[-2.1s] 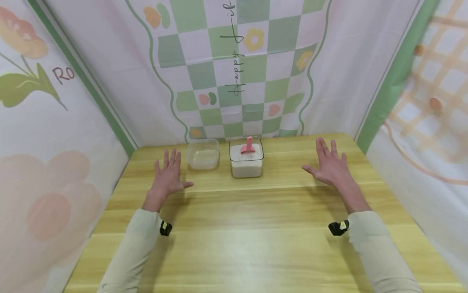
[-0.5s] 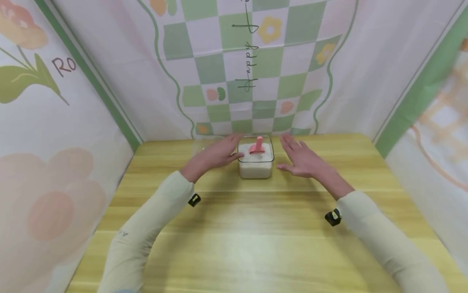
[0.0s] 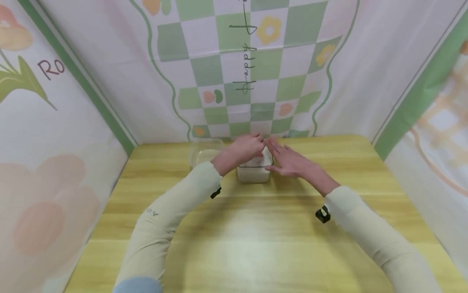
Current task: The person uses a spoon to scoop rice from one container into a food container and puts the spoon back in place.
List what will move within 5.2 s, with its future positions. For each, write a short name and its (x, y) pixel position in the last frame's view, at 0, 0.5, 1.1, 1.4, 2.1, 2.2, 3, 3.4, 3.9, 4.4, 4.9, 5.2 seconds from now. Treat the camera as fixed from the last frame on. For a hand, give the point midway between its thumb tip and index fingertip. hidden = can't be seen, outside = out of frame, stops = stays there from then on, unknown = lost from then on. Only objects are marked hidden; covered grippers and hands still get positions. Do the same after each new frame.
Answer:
pink plastic scoop spoon: hidden hidden (248, 150) (251, 152) (247, 138) (245, 137) (244, 149) (246, 154) (245, 156) (242, 157) (241, 154) (241, 153)
left hand: (272, 151) (275, 148) (258, 145) (258, 148) (249, 138) (244, 140) (245, 149) (249, 157) (246, 160) (243, 164) (240, 163) (239, 163)

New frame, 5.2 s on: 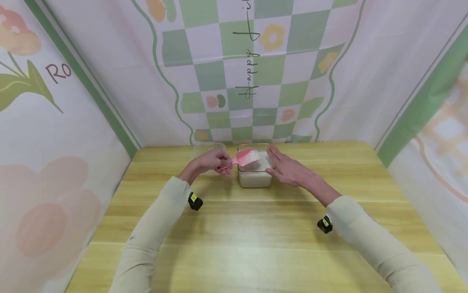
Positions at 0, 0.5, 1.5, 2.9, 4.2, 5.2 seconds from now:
pink plastic scoop spoon: (243, 157) (233, 156) (206, 156) (197, 155) (200, 150) (237, 148)
left hand: (240, 167) (232, 166) (207, 167) (198, 164) (199, 162) (233, 156)

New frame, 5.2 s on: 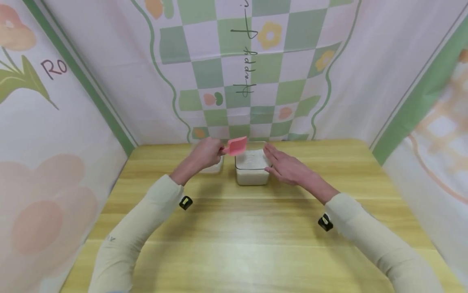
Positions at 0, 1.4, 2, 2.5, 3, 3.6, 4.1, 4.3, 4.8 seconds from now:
pink plastic scoop spoon: (235, 146) (249, 155) (248, 159) (244, 159) (242, 159) (239, 156) (229, 153) (224, 151) (207, 154)
left hand: (231, 154) (252, 155) (248, 164) (244, 164) (241, 166) (238, 165) (228, 163) (224, 162) (209, 163)

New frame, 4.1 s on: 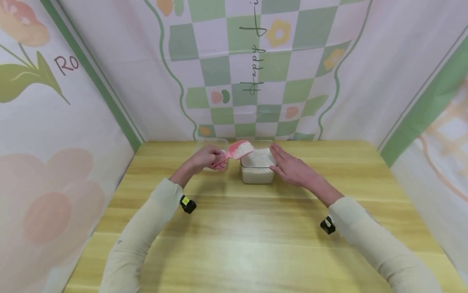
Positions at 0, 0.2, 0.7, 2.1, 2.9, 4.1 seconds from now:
pink plastic scoop spoon: (235, 151) (230, 149) (213, 151) (202, 155) (198, 155) (206, 150)
left hand: (234, 161) (230, 160) (215, 161) (201, 162) (197, 161) (205, 161)

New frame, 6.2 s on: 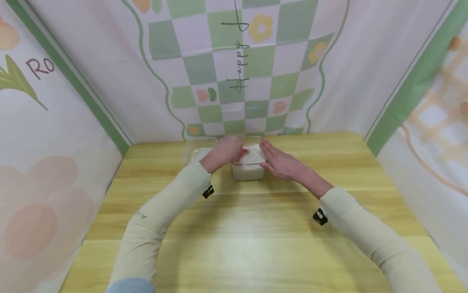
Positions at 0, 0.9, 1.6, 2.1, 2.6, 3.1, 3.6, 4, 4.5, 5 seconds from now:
pink plastic scoop spoon: (243, 151) (238, 156) (236, 153) (229, 152) (218, 153) (199, 154) (188, 154) (192, 154) (191, 156) (188, 155)
left hand: (249, 154) (237, 162) (234, 162) (228, 162) (217, 164) (199, 164) (190, 163) (193, 161) (190, 161) (187, 161)

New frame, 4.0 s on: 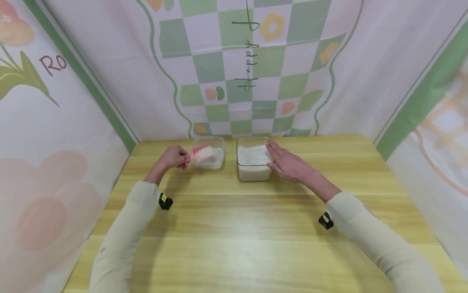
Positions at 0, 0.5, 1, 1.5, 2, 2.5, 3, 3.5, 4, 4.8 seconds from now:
pink plastic scoop spoon: (199, 153) (197, 154) (194, 154) (193, 153) (193, 151) (195, 149) (195, 146) (215, 139) (237, 140) (249, 151)
left hand: (199, 160) (197, 159) (193, 160) (192, 158) (192, 156) (194, 154) (191, 156) (213, 147) (232, 148) (248, 152)

